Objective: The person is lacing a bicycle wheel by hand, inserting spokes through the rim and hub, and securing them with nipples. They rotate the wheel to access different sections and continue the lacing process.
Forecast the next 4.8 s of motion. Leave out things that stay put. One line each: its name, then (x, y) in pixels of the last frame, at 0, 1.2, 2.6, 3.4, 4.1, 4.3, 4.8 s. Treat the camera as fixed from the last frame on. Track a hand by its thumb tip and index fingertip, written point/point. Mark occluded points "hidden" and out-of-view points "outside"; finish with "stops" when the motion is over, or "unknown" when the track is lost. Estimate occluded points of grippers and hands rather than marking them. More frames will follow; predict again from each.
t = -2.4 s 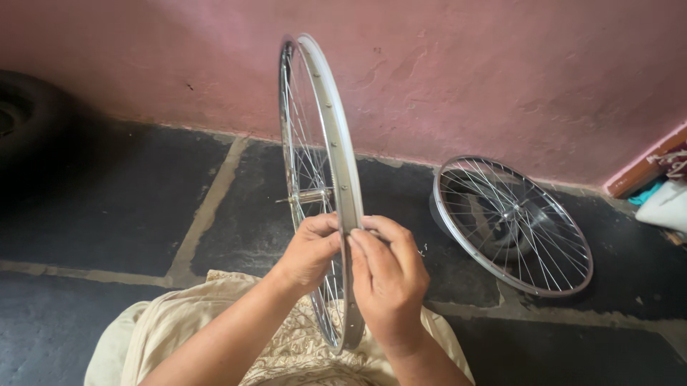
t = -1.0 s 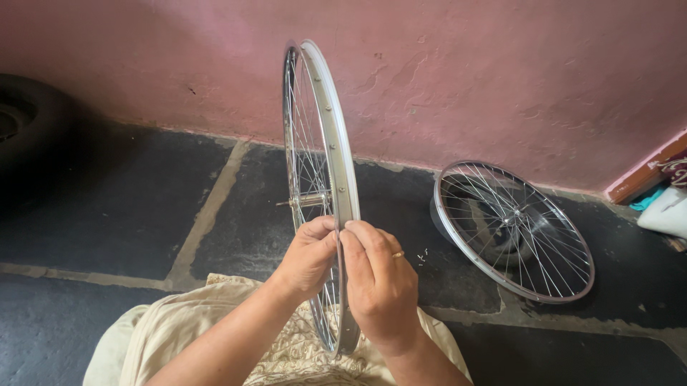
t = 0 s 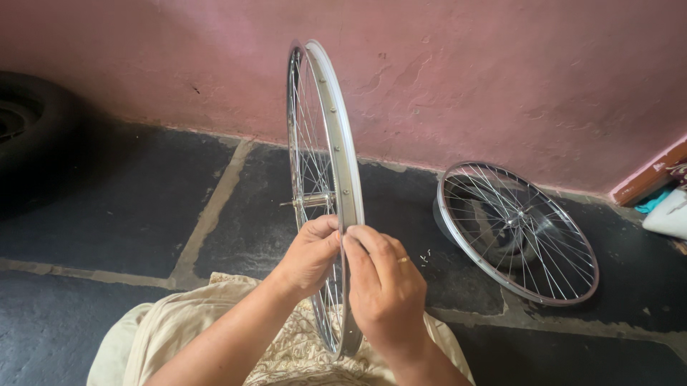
left hand: (341, 233)/(351, 229) (340, 239)/(353, 224) (343, 240)/(355, 237) (351, 245)/(359, 239) (349, 243)/(360, 241) (347, 244)/(357, 241) (351, 237)/(367, 227)
right hand: (351, 249)/(349, 233) (360, 267)/(356, 246) (359, 304)/(378, 276) (367, 308)/(385, 283) (360, 306)/(374, 279) stops

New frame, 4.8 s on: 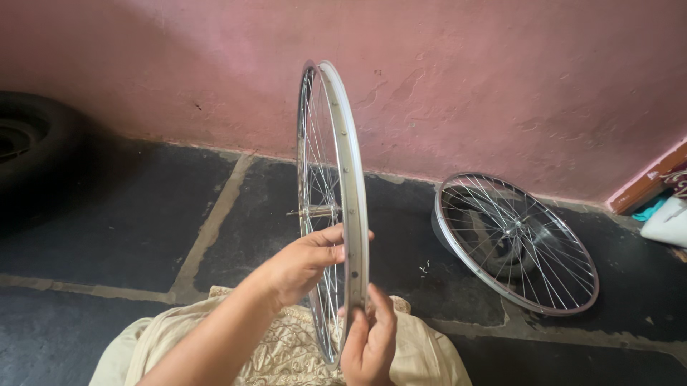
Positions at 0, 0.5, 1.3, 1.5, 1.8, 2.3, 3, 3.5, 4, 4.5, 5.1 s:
silver bicycle wheel: (327, 210) (332, 211) (304, 202) (298, 202) (312, 204) (329, 212) (332, 212) (317, 205) (314, 203) (319, 202) (300, 206)
thin metal spoke: hidden hidden hidden hidden hidden (369, 235) (364, 217) (349, 204) (332, 190) (324, 175) (297, 198)
left hand: (349, 249)/(365, 238) (342, 250)/(346, 245) (310, 252)/(298, 201) (262, 248)/(266, 182) (221, 238)/(245, 176) (233, 257)/(265, 201) (247, 253)/(278, 200) (253, 247)/(269, 194) (248, 253)/(263, 197) (243, 272)/(252, 217) (296, 207)/(274, 157)
right hand: (360, 313)/(373, 286) (352, 316)/(367, 289) (286, 345)/(300, 294) (293, 321)/(292, 284) (357, 240)/(369, 222) (372, 214)/(382, 210) (357, 213)/(363, 209) (338, 213)/(328, 177) (336, 182)/(344, 185) (340, 167)/(335, 166) (307, 194)/(302, 191)

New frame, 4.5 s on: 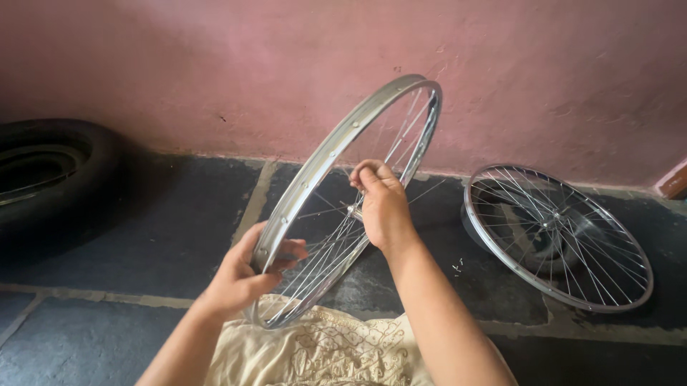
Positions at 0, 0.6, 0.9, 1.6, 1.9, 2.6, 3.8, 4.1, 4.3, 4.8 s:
silver bicycle wheel: (347, 206) (330, 212) (331, 216) (334, 205) (339, 197) (353, 200) (373, 217) (349, 216) (342, 217) (343, 217)
thin metal spoke: (350, 178) (325, 203) (327, 209) (314, 222) (318, 209) hidden hidden hidden hidden hidden
small metal spoke nipple: hidden hidden hidden hidden hidden hidden hidden hidden (447, 308) (396, 263)
left hand: (277, 279)/(283, 224) (326, 213)/(302, 164) (306, 236)/(321, 198) (249, 264)/(270, 206) (248, 239)/(272, 187) (336, 256)/(342, 222) (393, 268)/(397, 275) (387, 270)/(391, 270) (386, 265)/(393, 266) (387, 260)/(397, 258)
right hand: (366, 169)/(361, 169) (334, 198)/(329, 195) (336, 217)/(331, 210) (451, 282)/(450, 272) (447, 272)/(447, 272) (404, 301)/(405, 298) outside/(368, 380) (395, 371)/(396, 363) (452, 311)/(453, 299) (404, 273)/(404, 263)

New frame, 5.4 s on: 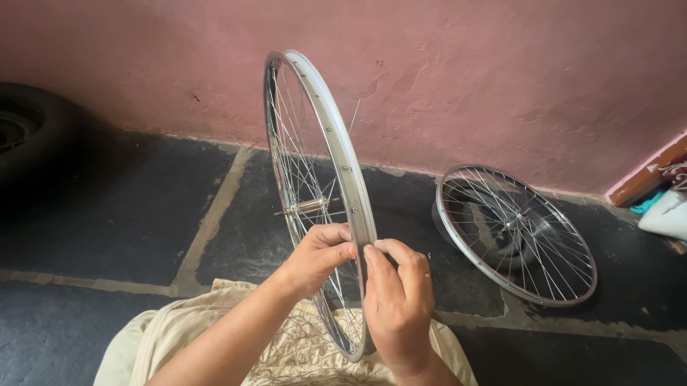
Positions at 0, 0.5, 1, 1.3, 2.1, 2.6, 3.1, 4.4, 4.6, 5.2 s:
silver bicycle wheel: (318, 205) (318, 205) (314, 204) (312, 205) (316, 206) (316, 206) (316, 206) (293, 191) stops
thin metal spoke: (353, 121) (353, 121) (353, 121) (353, 121) (353, 121) (353, 121) (353, 121) (353, 121) (353, 121) (379, 190)
left hand: (356, 248)/(362, 251) (355, 250)/(362, 251) (355, 247)/(364, 243) (353, 255)/(361, 248) (355, 255)/(366, 247) (354, 254)/(366, 247) (355, 251)/(368, 250) (245, 227)/(262, 177) (200, 209)/(224, 166) (196, 220)/(220, 179)
right hand: (370, 259)/(370, 245) (368, 255)/(369, 244) (360, 267)/(360, 250) (368, 277)/(361, 254) (374, 300)/(370, 280) (377, 312)/(380, 293) (376, 312)/(403, 296) (310, 329)/(291, 320) (325, 323)/(310, 314) (371, 186)/(399, 177)

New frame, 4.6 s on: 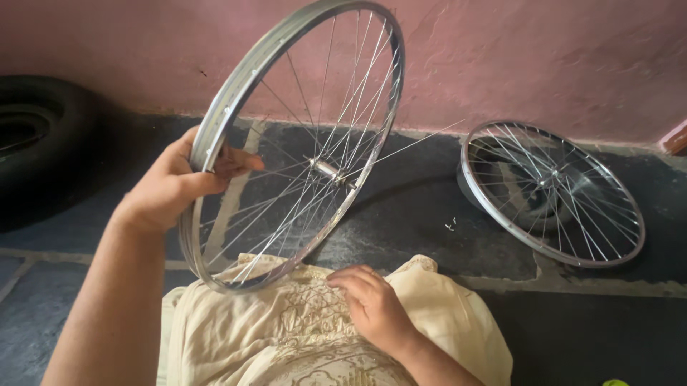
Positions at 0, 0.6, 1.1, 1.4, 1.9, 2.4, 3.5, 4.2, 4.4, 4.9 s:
silver bicycle wheel: (309, 161) (312, 163) (303, 161) (308, 164) (322, 167) (320, 157) (315, 166) (313, 159) (306, 160) (321, 158)
thin metal spoke: (404, 148) (398, 156) (302, 147) (286, 141) (325, 142) (322, 152) (323, 188) (311, 172) (304, 175) (344, 162)
left hand: (215, 188)/(234, 142) (213, 198)/(232, 155) (235, 197)/(248, 145) (249, 210)/(263, 154) (256, 225)/(277, 169) (271, 261)/(271, 213) (228, 259)/(251, 215) (188, 231)/(213, 205) (181, 236)/(209, 197) (247, 237)/(268, 212)
right hand: (349, 292)/(333, 284) (389, 152)/(419, 140) (326, 171)/(308, 140) (317, 170)/(302, 143) (335, 156)/(339, 147) (332, 149)/(326, 147) (421, 222)/(425, 214) (439, 237)/(447, 231) (441, 235)/(447, 232) (439, 231)/(441, 230)

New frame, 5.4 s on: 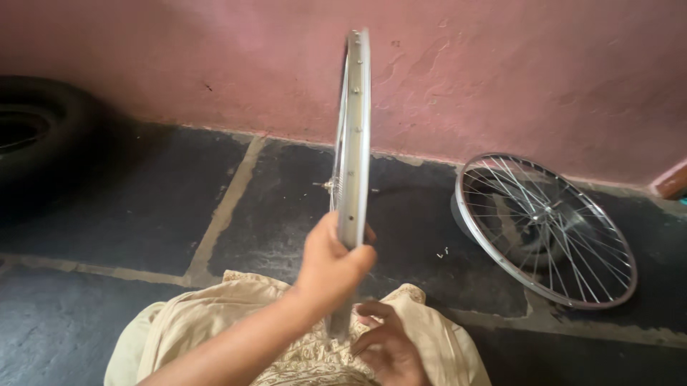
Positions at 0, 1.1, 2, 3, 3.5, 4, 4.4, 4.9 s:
silver bicycle wheel: (349, 186) (347, 200) (341, 197) stops
left hand: (368, 250)/(367, 235) (374, 263)/(378, 272) (382, 255)/(392, 254) (374, 267)/(385, 260) (379, 266)/(394, 262) (381, 262)/(393, 267) (382, 262)/(390, 272) (371, 252)/(383, 258)
right hand: (362, 352)/(362, 343) (348, 363)/(347, 358) (392, 274)/(393, 261) (386, 285)/(382, 273) (391, 292)/(390, 277) (360, 329)/(401, 292) (359, 327)/(396, 293) (351, 322)/(392, 285)

